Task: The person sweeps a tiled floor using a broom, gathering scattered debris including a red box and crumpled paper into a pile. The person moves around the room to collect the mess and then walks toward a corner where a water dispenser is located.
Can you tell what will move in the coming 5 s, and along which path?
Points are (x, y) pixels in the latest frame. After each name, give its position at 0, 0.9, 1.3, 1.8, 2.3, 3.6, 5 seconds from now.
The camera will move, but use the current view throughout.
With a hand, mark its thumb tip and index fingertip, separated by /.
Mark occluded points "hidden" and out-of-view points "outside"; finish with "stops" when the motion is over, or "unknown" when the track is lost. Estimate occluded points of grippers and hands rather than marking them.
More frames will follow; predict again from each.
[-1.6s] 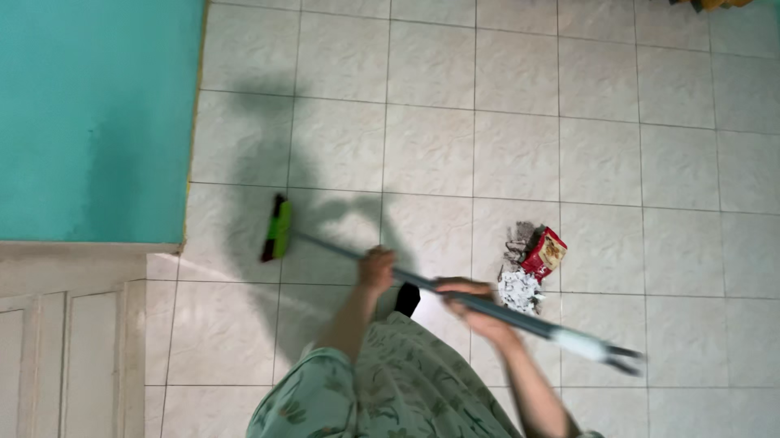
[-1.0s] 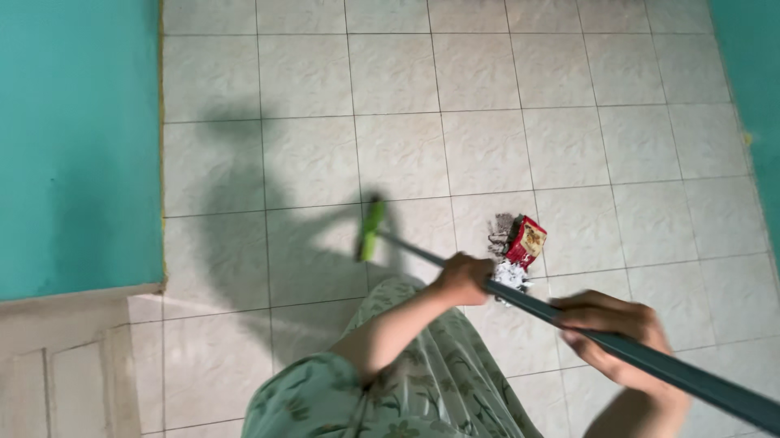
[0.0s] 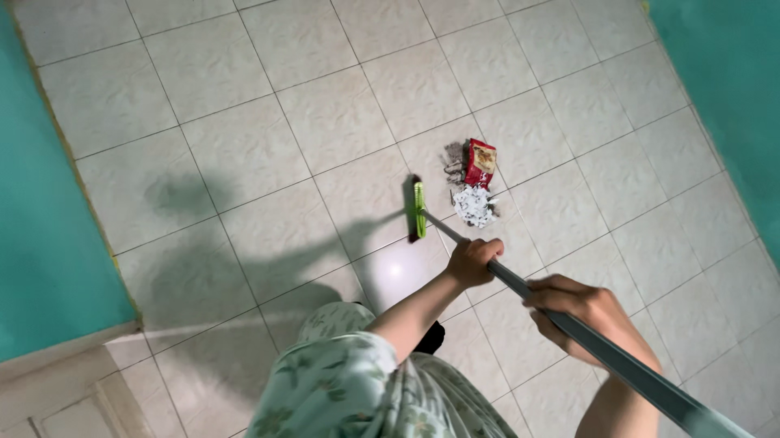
green broom with long gray handle: (506, 275) (553, 319) (600, 401) outside (644, 396) outside outside
left hand: (492, 261)/(496, 258) (510, 311)/(514, 303) (550, 361)/(550, 356) outside (587, 370)/(593, 364) (616, 436)/(622, 433) outside
right hand: (541, 319)/(530, 305) (613, 343)/(601, 335) outside outside outside outside outside

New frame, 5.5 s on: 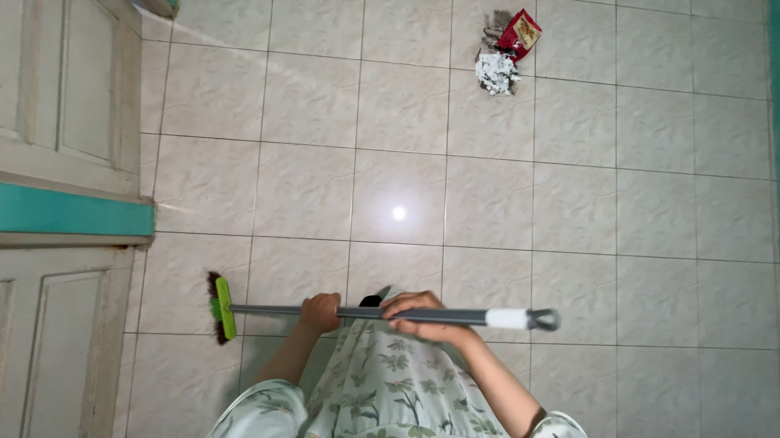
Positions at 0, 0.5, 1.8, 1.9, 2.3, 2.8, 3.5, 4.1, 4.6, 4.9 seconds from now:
green broom with long gray handle: (358, 313) (525, 313) (469, 383) (476, 377) (413, 288) (445, 219) (388, 110) (426, 66) (460, 7) (383, 47)
left hand: (344, 311)/(338, 307) (496, 294)/(502, 289) (454, 351)/(460, 346) (466, 338)/(471, 332) (383, 287)/(382, 273) (416, 221)/(422, 213) (365, 136)/(367, 129) (403, 96)/(412, 87) (442, 44)/(446, 38) (361, 75)/(360, 63)
right hand: (398, 325)/(391, 317) (564, 367)/(559, 355) outside outside (452, 316)/(449, 311) (474, 231)/(470, 222) (413, 82)/(410, 80) (448, 26)/(440, 24) outside (416, 13)/(411, 14)

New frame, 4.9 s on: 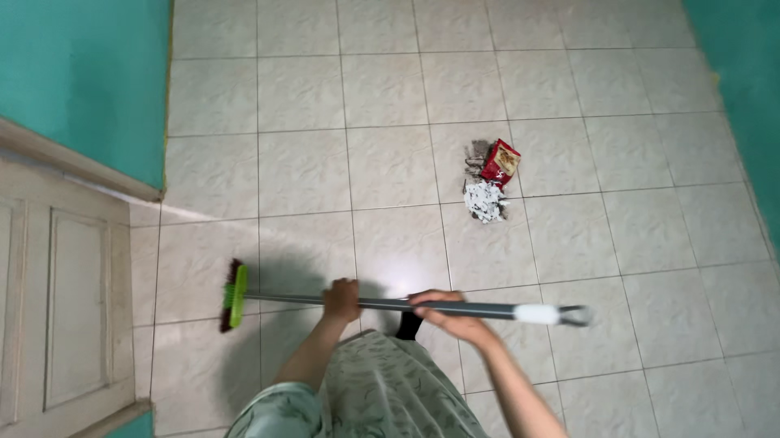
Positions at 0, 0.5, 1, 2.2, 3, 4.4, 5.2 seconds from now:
green broom with long gray handle: (383, 304) (516, 241) (448, 186) (419, 123) (461, 64) outside (343, 82)
left hand: (359, 306)/(356, 292) (480, 245)/(487, 237) (419, 199)/(418, 190) (408, 149)/(409, 145) (445, 99)/(447, 95) (399, 34)/(405, 31) (322, 107)/(321, 103)
right hand: (419, 312)/(413, 304) (551, 244)/(543, 236) (489, 177)/(485, 173) (429, 88)/(429, 83) (474, 19)/(468, 12) outside (374, 56)/(369, 50)

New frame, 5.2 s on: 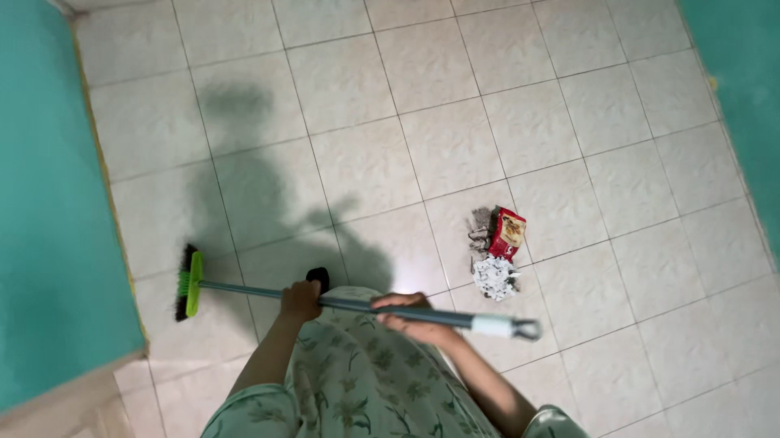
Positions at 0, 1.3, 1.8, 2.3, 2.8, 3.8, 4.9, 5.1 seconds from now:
green broom with long gray handle: (346, 304) outside outside outside outside outside outside outside
left hand: (320, 303)/(318, 296) (354, 432)/(348, 424) (564, 414)/(568, 411) outside outside outside outside outside
right hand: (388, 319)/(379, 306) outside outside outside outside outside outside outside

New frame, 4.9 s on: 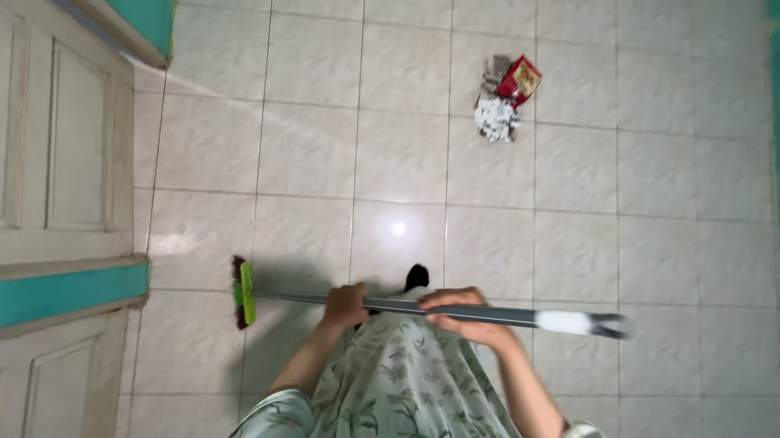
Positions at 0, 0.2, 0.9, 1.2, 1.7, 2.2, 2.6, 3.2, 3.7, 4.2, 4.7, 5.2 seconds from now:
green broom with long gray handle: (392, 305) (377, 330) (520, 340) (388, 287) (446, 205) (524, 110) (339, 94) (451, 34) (388, 16) outside outside outside
left hand: (369, 305)/(366, 297) (360, 323)/(362, 316) (489, 309)/(493, 302) (360, 279)/(359, 271) (417, 203)/(422, 197) (503, 124)/(505, 115) (320, 119)/(318, 110) (447, 66)/(452, 62) (356, 50)/(358, 43) (407, 22)/(411, 18) outside outside
right hand: (434, 319)/(427, 309) (416, 348)/(406, 338) (564, 406)/(561, 395) (431, 305)/(425, 297) (486, 208)/(480, 200) (554, 106)/(555, 105) (371, 72)/(366, 66) outside outside outside outside outside

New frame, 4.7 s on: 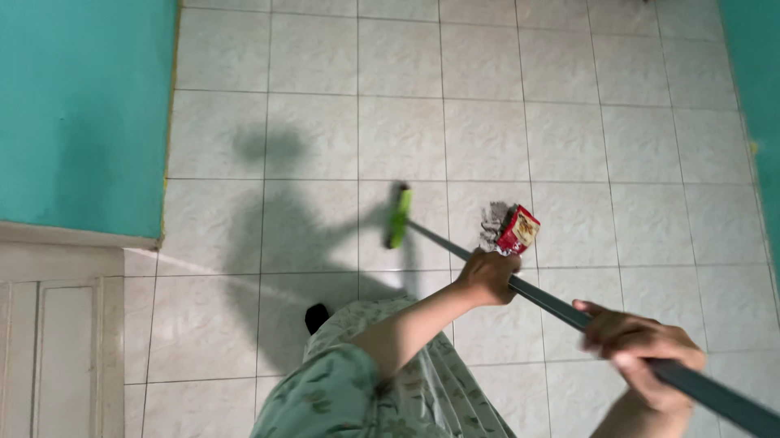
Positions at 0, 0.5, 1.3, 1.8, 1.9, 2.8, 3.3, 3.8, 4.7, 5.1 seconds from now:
green broom with long gray handle: (539, 297) (357, 180) (463, 162) (391, 148) (380, 164) (422, 80) (351, 96) (430, 46) (492, 98) (488, 31)
left hand: (510, 286)/(512, 270) (359, 253)/(353, 233) (352, 255)/(356, 249) (379, 167)/(374, 156) (373, 172)/(371, 167) (402, 101)/(398, 96) (338, 116)/(342, 115) (431, 91)/(430, 90) (467, 124)/(472, 124) (470, 74)/(471, 71)
right hand: (611, 343)/(610, 352) (391, 175)/(392, 181) (488, 149)/(490, 160) (421, 131)/(420, 136) (407, 145)/(409, 155) (456, 51)/(455, 62) (360, 62)/(363, 64) outside (515, 50)/(513, 53) outside

